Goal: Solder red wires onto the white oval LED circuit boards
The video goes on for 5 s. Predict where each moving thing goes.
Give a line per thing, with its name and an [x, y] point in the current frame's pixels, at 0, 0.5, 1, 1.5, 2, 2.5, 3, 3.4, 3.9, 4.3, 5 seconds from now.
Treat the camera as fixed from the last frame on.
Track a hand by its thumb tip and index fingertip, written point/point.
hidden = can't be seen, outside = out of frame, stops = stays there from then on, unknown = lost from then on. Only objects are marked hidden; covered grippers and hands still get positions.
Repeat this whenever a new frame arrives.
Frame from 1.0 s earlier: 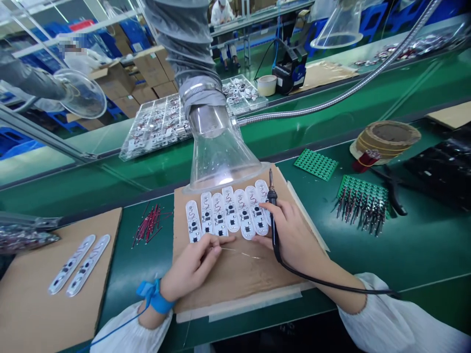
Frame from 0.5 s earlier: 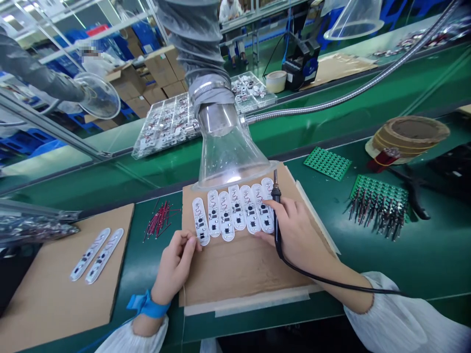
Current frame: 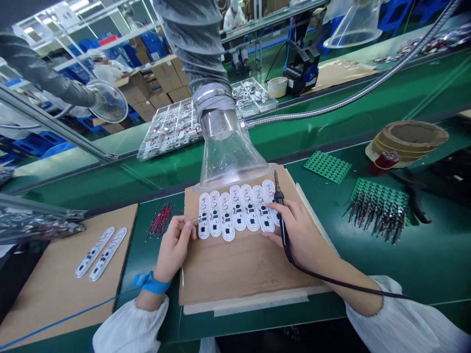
black soldering iron: [282, 218] [313, 214] [358, 250] [366, 252] [361, 253] [366, 254] [362, 254] [359, 253] [355, 256] [362, 252] [344, 258]
thin silver solder wire: [183, 263] [248, 255] [241, 225] [248, 227] stops
left hand: [190, 221]/[191, 226] [225, 251]/[227, 258] [235, 224]/[233, 226] [240, 226]/[239, 227] [244, 226]/[243, 227] [243, 226]/[241, 227] stops
right hand: [265, 228]/[267, 205] [294, 219]/[292, 203] [328, 239]/[336, 222] [339, 242]/[339, 240] [332, 246]/[333, 240] [333, 246]/[334, 240] [331, 245]/[331, 238] [328, 247]/[328, 238] [324, 248]/[323, 240] [334, 246]/[332, 237] [316, 249]/[315, 242]

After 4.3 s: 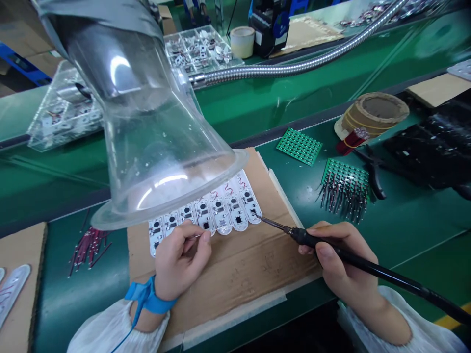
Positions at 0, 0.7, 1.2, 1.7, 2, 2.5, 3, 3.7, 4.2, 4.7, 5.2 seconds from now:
black soldering iron: [342, 252] [322, 256] [321, 256] [322, 254] [319, 255] [318, 255] [323, 257] [322, 257] [298, 254] [275, 258] [298, 234]
thin silver solder wire: [215, 229] [216, 232] [213, 231] [214, 231] [215, 231] [214, 231] [216, 232] [216, 233] [237, 243] [215, 272] [161, 230]
left hand: [204, 232]/[203, 238] [205, 234]/[205, 239] [204, 232]/[205, 239] [205, 232]/[205, 239] [206, 231]/[206, 239] [205, 231]/[205, 240] [208, 231]/[208, 240] [217, 230]/[218, 236] [226, 244]/[229, 248] [177, 275]/[180, 280] [153, 231]/[146, 233]
right hand: [312, 244]/[311, 236] [292, 247]/[292, 240] [293, 248]/[292, 240] [292, 246]/[290, 239] [291, 247]/[288, 240] [289, 249]/[287, 242] [296, 250]/[294, 241] [293, 245]/[293, 242] [270, 245]/[261, 239] [261, 249]/[257, 252] [277, 233]/[280, 222]

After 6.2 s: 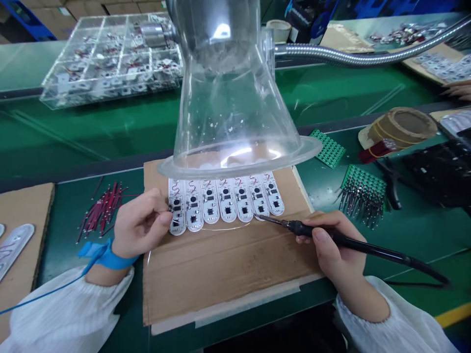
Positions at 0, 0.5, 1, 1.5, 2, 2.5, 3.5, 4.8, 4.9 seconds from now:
black soldering iron: [331, 236] [327, 236] [326, 237] [332, 238] [326, 237] [325, 238] [320, 239] [305, 240] [305, 239]
thin silver solder wire: [199, 227] [198, 221] [198, 221] [197, 220] [199, 220] [199, 219] [197, 217] [188, 210] [188, 210]
left hand: [170, 213]/[163, 223] [176, 212]/[168, 224] [176, 212]/[168, 224] [178, 213]/[169, 224] [180, 212]/[170, 225] [181, 211]/[171, 224] [179, 211]/[170, 225] [173, 203]/[166, 216] [173, 203]/[166, 216]
right hand: [309, 228]/[305, 226] [304, 229]/[302, 226] [303, 229]/[300, 226] [311, 230]/[306, 225] [303, 230]/[300, 226] [302, 232]/[298, 228] [297, 235]/[294, 228] [281, 234]/[279, 228] [283, 233]/[280, 227]

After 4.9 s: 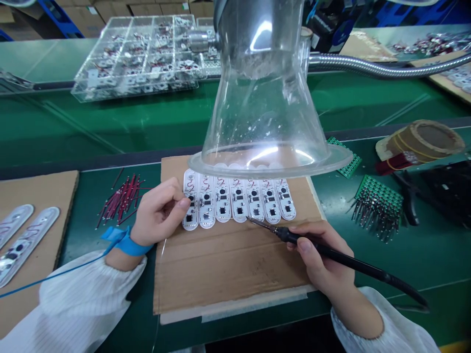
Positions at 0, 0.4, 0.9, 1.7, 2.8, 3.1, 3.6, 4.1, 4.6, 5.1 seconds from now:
black soldering iron: [318, 247] [317, 246] [317, 247] [316, 247] [297, 242] [295, 241] [291, 241] [290, 242] [290, 242] [279, 243]
thin silver solder wire: [202, 207] [202, 207] [202, 207] [201, 210] [188, 204] [189, 205] [189, 204] [189, 201] [188, 199] [183, 201]
left hand: [189, 199]/[182, 211] [189, 199]/[181, 212] [190, 199]/[181, 212] [190, 199]/[181, 212] [185, 194]/[175, 207] [184, 194]/[175, 207] [185, 194]/[175, 206] [185, 193]/[174, 206] [185, 193]/[174, 207] [180, 192]/[168, 206]
right hand: [295, 239]/[293, 233] [292, 239]/[290, 232] [291, 240]/[289, 229] [293, 244]/[290, 232] [274, 234]/[272, 229] [271, 235]/[269, 228] [267, 236]/[265, 228] [267, 236]/[264, 228] [270, 238]/[265, 228] [260, 235]/[256, 231]

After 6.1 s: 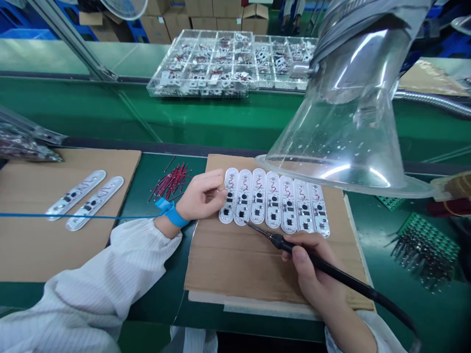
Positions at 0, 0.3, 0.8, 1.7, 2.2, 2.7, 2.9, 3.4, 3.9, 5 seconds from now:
black soldering iron: [313, 258] [309, 258] [306, 258] [357, 261] outside [464, 260] [410, 247] [306, 248] [293, 249] [294, 251]
thin silver solder wire: [228, 197] [228, 200] [227, 200] [228, 197] [222, 201] [219, 199] [201, 197] [204, 201] stops
left hand: [232, 191]/[216, 201] [231, 191]/[215, 201] [229, 192]/[212, 202] [227, 190]/[214, 202] [223, 190]/[211, 201] [215, 196]/[212, 203] [209, 199]/[204, 202] stops
right hand: [291, 247]/[287, 241] [285, 248]/[283, 241] [284, 250]/[282, 240] [344, 247]/[333, 236] outside [434, 244]/[433, 240] [384, 228]/[368, 226] [285, 236]/[281, 233] [272, 239]/[268, 236] [272, 240]/[269, 238]

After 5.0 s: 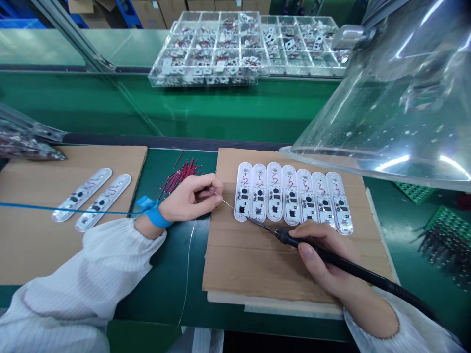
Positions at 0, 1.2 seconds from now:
right hand: [297, 241]/[293, 238] [290, 243]/[284, 235]

